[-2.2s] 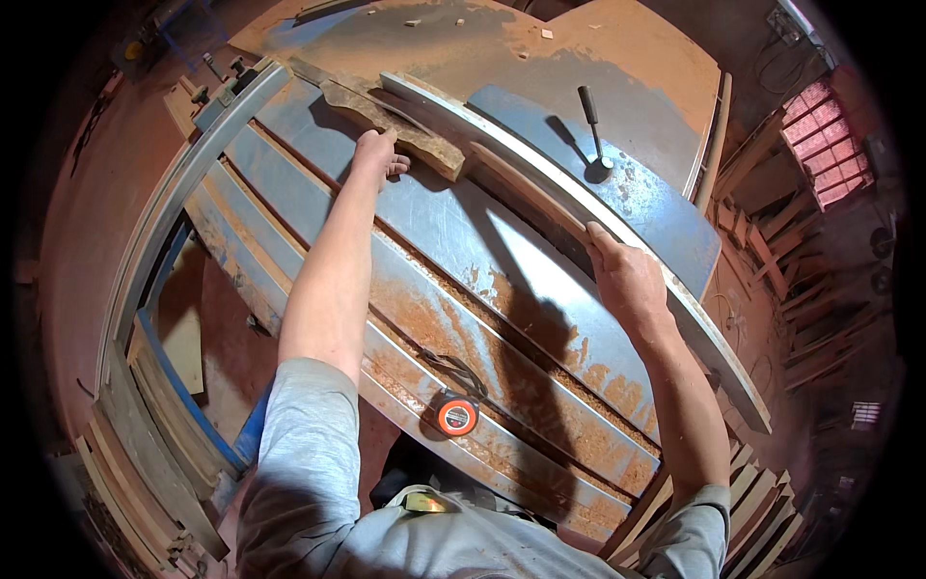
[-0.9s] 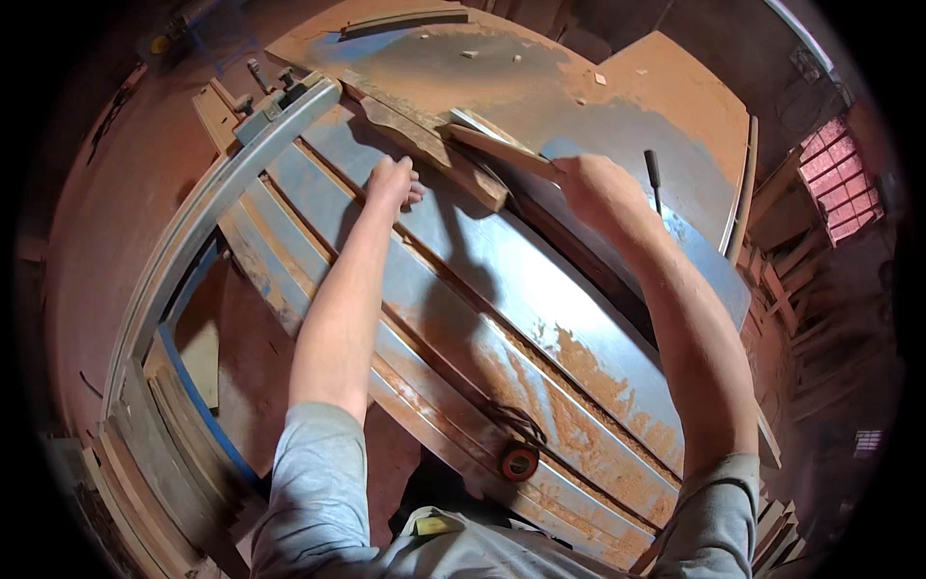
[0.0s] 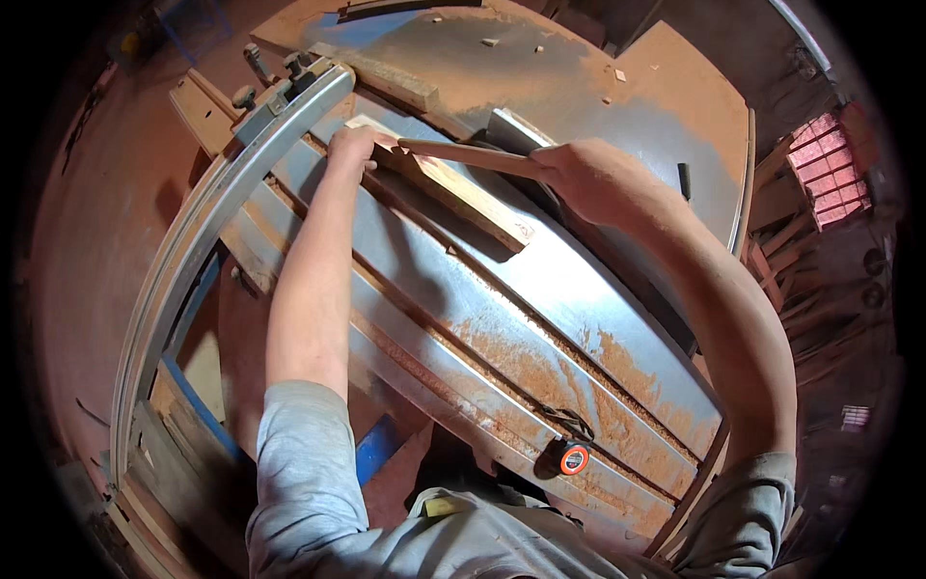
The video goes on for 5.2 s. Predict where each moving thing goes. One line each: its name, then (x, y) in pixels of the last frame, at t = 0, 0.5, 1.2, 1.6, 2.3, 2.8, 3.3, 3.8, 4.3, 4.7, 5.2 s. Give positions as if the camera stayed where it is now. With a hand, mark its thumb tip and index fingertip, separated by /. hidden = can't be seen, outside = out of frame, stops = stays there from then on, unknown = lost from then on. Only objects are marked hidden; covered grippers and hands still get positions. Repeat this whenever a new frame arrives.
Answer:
notched wooden push stick: (477, 156) (595, 340) (613, 404) (612, 397) (675, 387) (754, 421) (752, 362) (723, 376) (715, 364) (711, 355) (705, 350)
thick bark-edged wood offcut: (441, 185) (384, 203) (401, 211) stops
pale wooden plank: (379, 75) (379, 75) (380, 82) (380, 70) (560, 377) (638, 334) (642, 290) (649, 297) (646, 288) (641, 282) (636, 277)
left hand: (365, 130)/(369, 138) (315, 151)/(309, 161) (390, 72)/(373, 85) (373, 89)/(382, 86) (516, 354)/(554, 346) (638, 338)/(607, 320) (645, 287)/(621, 288) (652, 298)/(634, 300) (644, 290)/(625, 290) (637, 283)/(621, 285) (626, 275)/(613, 278)
right hand: (544, 170)/(542, 170) (646, 397)/(639, 395) (627, 463)/(623, 467) (630, 452)/(626, 461) (681, 451)/(670, 461) (730, 477)/(720, 472) (764, 416)/(766, 398) (745, 415)/(746, 401) (739, 402)/(741, 390) (735, 396)/(737, 384) (732, 391)/(732, 379)

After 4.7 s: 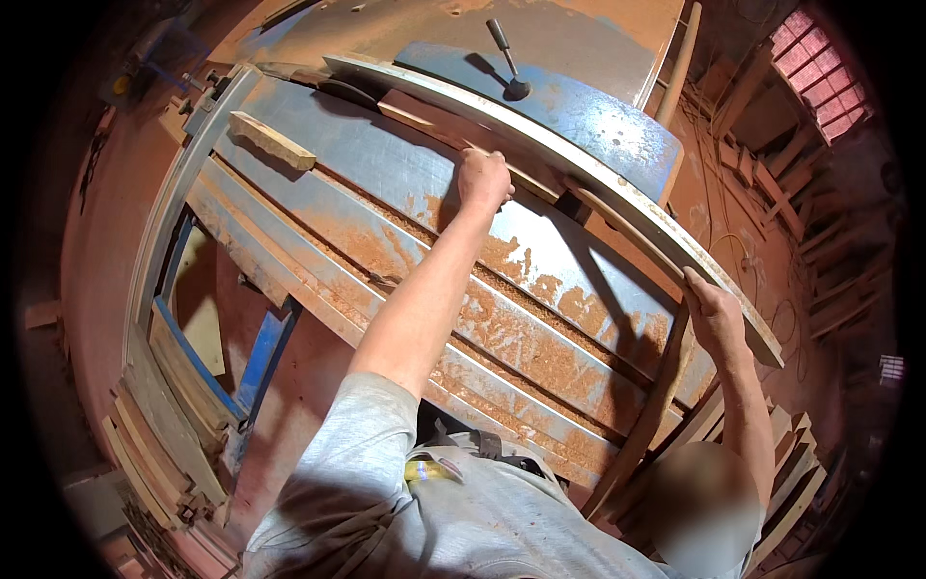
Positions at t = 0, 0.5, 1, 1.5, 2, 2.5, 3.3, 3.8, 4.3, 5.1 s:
notched wooden push stick: (629, 232) (618, 224) (609, 214) (581, 195) (567, 184) (549, 175) (508, 151) (468, 133) (444, 116) (455, 121)
pale wooden plank: (472, 142) (461, 137) (449, 131) (425, 123) (416, 119) (402, 112) (378, 99) (353, 97) (328, 87) (342, 86)
left hand: (497, 155)/(487, 164) (485, 149)/(478, 159) (471, 141)/(471, 154) (449, 129)/(457, 145) (470, 141)/(469, 155) (452, 130)/(458, 145) (446, 128)/(447, 141) (324, 154)/(324, 159) (270, 113)/(268, 101) (292, 79)/(293, 72)
right hand: (685, 290)/(684, 271) (676, 282)/(674, 264) (663, 272)/(662, 254) (646, 252)/(645, 235) (632, 241)/(631, 226) (610, 225)/(610, 211) (573, 197)/(581, 193) (541, 172)/(548, 168) (528, 158)/(536, 152) (525, 165)/(526, 147)

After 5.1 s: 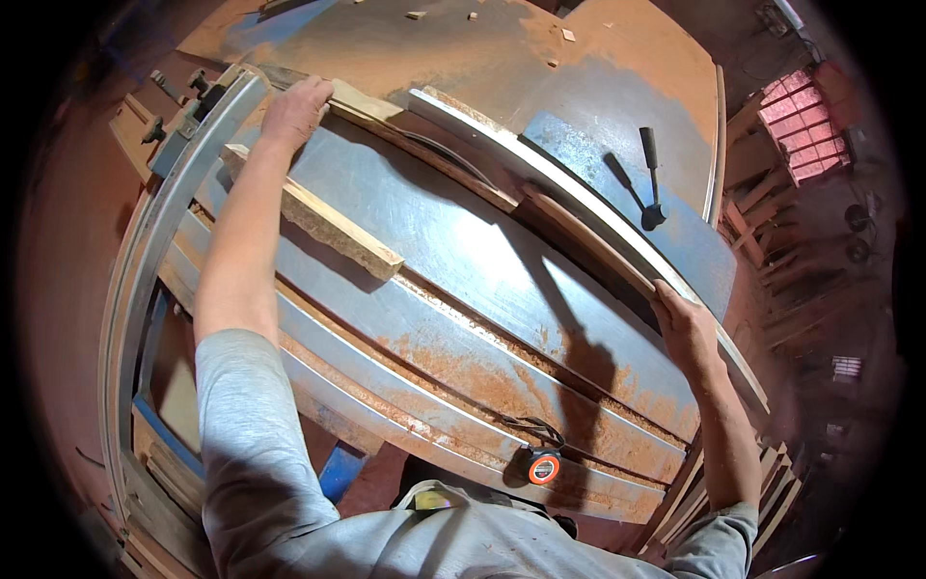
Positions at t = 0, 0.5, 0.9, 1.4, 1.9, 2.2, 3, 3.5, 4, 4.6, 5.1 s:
notched wooden push stick: (593, 243) (562, 217) (491, 128) (522, 125) (624, 352) (611, 401) (606, 409) stops
thick bark-edged wood offcut: (318, 217) (318, 217) (318, 217) (318, 217) (318, 217) (318, 217) (318, 217) (314, 221) (372, 424) (389, 477) (319, 373)
pale wooden plank: (412, 135) (388, 119) (320, 91) (309, 90) (319, 88) (314, 92) (472, 323) (620, 402) (648, 426) (654, 440) (654, 445)
thin bark-covered wood strip: (408, 146) (368, 124) (176, 51) (240, 296) (266, 332) stops
left hand: (322, 103)/(325, 92) (297, 94)/(302, 90) (160, 74)/(160, 67) (306, 379)/(307, 389) (297, 69)/(293, 96) (316, 67)/(307, 78) (393, 302)/(371, 269) (336, 232)/(340, 226) (344, 417)/(401, 388) (357, 488)/(414, 450) (337, 394)/(314, 373)
right hand: (653, 304)/(656, 285) (629, 274)/(629, 257) (572, 149)/(571, 148) (633, 195)/(623, 186) (651, 429)/(644, 445) (628, 466)/(628, 464) (516, 433)/(524, 394) (607, 483)/(612, 459) (630, 487)/(627, 472) (637, 494)/(632, 483) (638, 495)/(632, 483)

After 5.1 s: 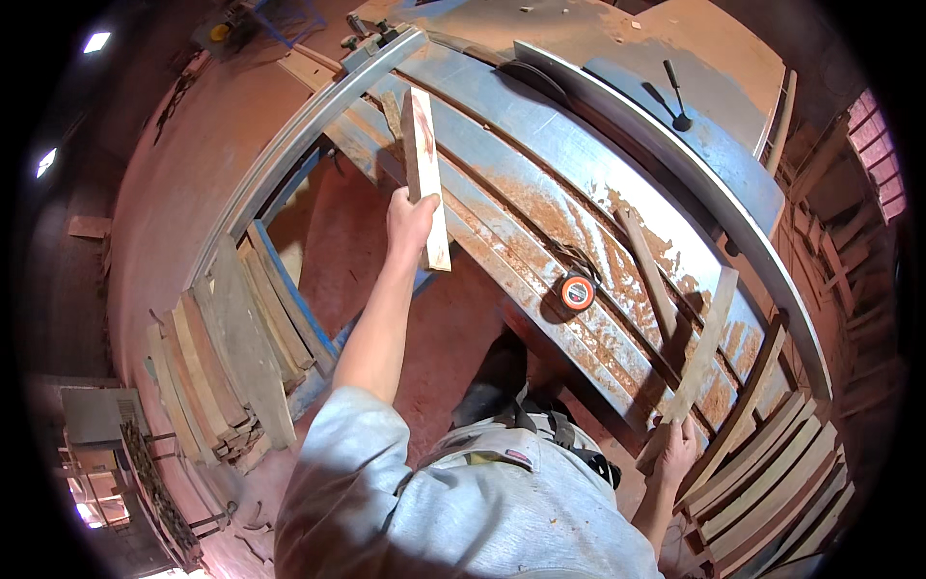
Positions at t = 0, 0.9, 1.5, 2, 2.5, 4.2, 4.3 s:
thick bark-edged wood offcut: (425, 177) (422, 145) (330, 262) (182, 476) (186, 503) hidden hidden
pale wooden plank: (702, 362) (684, 333) (636, 333) (536, 363) (401, 396) outside outside
thin bark-covered wood strip: (394, 127) (388, 130) (335, 253) (156, 467) (172, 512) hidden hidden
left hand: (432, 197)/(420, 192) (439, 157)/(423, 166) (321, 269)/(355, 245) (196, 494)/(197, 456) (205, 507)/(190, 496) (316, 502)/(314, 484) (320, 515)/(320, 496)
right hand: (678, 417)/(674, 405) (659, 397)/(658, 386) (627, 413)/(630, 391) (547, 423)/(543, 406) (424, 456)/(432, 440) outside outside

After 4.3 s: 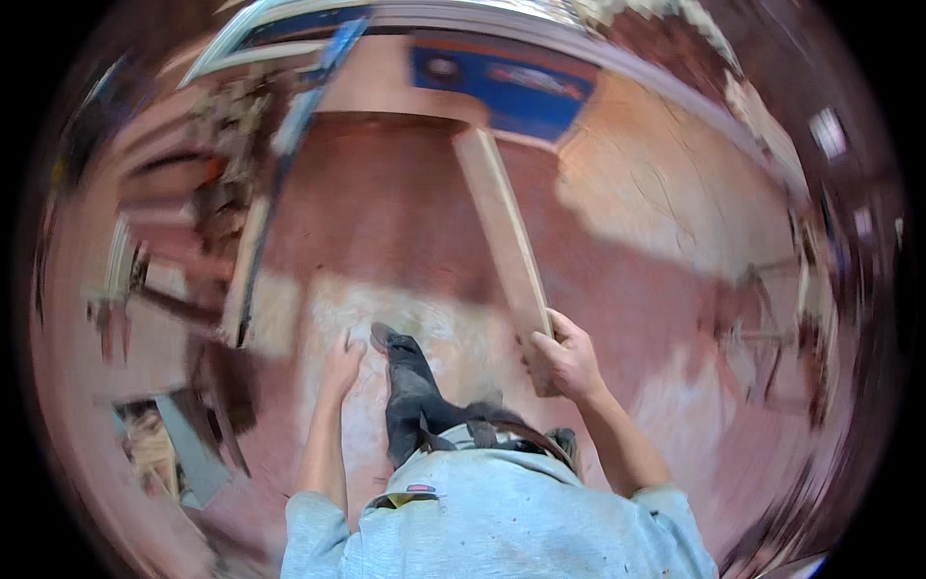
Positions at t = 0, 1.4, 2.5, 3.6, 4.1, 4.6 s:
pale wooden plank: (511, 253) (786, 418) (832, 413) hidden hidden hidden
left hand: (368, 346)/(354, 330) (707, 300)/(710, 295) (757, 358)/(756, 361) (738, 406)/(734, 408) (696, 421)/(684, 422) (672, 424)/(665, 424)
right hand: (538, 334)/(532, 317) (775, 433)/(768, 428) (823, 429)/(821, 433) (823, 417)/(823, 417) (797, 375)/(796, 370) (758, 302)/(754, 297)

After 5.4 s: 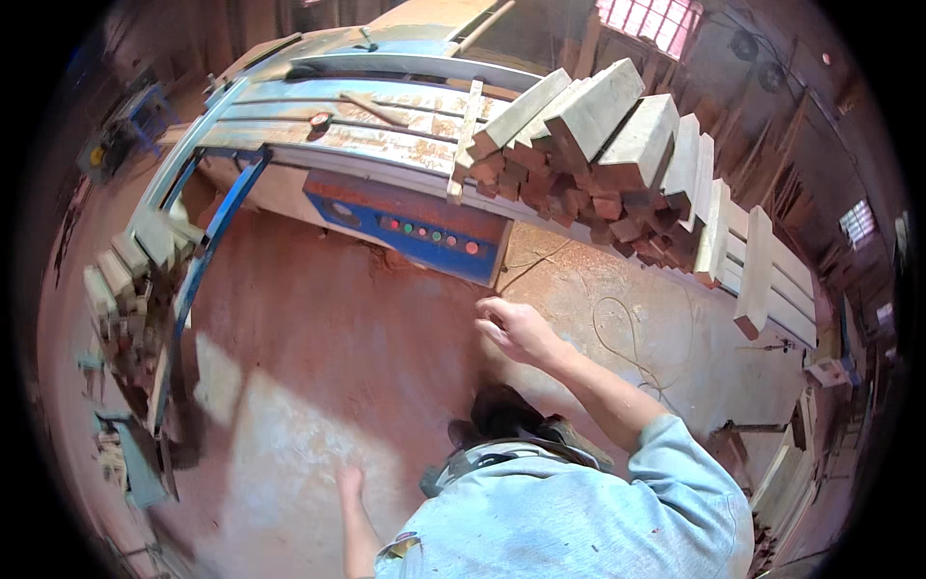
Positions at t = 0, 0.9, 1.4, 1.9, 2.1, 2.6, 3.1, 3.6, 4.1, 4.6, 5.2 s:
notched wooden push stick: (373, 109) (381, 116) (397, 88) (555, 170) (558, 171) (479, 105) (407, 82) (422, 90) (446, 89) (438, 80) (447, 73)
squared pinkish timber block: (524, 110) (524, 110) (524, 110) (532, 112) (517, 98) (387, 95) (335, 89) (336, 86) (347, 82) (353, 94) (369, 82)
left hand: (355, 461)/(351, 456) (316, 248)/(317, 247) (364, 163)/(372, 164) (533, 125)/(522, 131) (511, 109)/(515, 123) (373, 109)/(394, 112) (326, 103)/(351, 103) (325, 100)/(349, 105) (350, 93)/(354, 101) (359, 96)/(357, 113) (382, 88)/(359, 94)
right hand: (478, 324)/(480, 311) (404, 135)/(409, 131) (404, 126)/(412, 129) (464, 211)/(466, 210) (474, 216)/(476, 216) (431, 172)/(430, 168) (386, 140)/(383, 142) (406, 142)/(405, 145) (430, 141)/(429, 145) (430, 131)/(428, 136) (441, 125)/(440, 130)

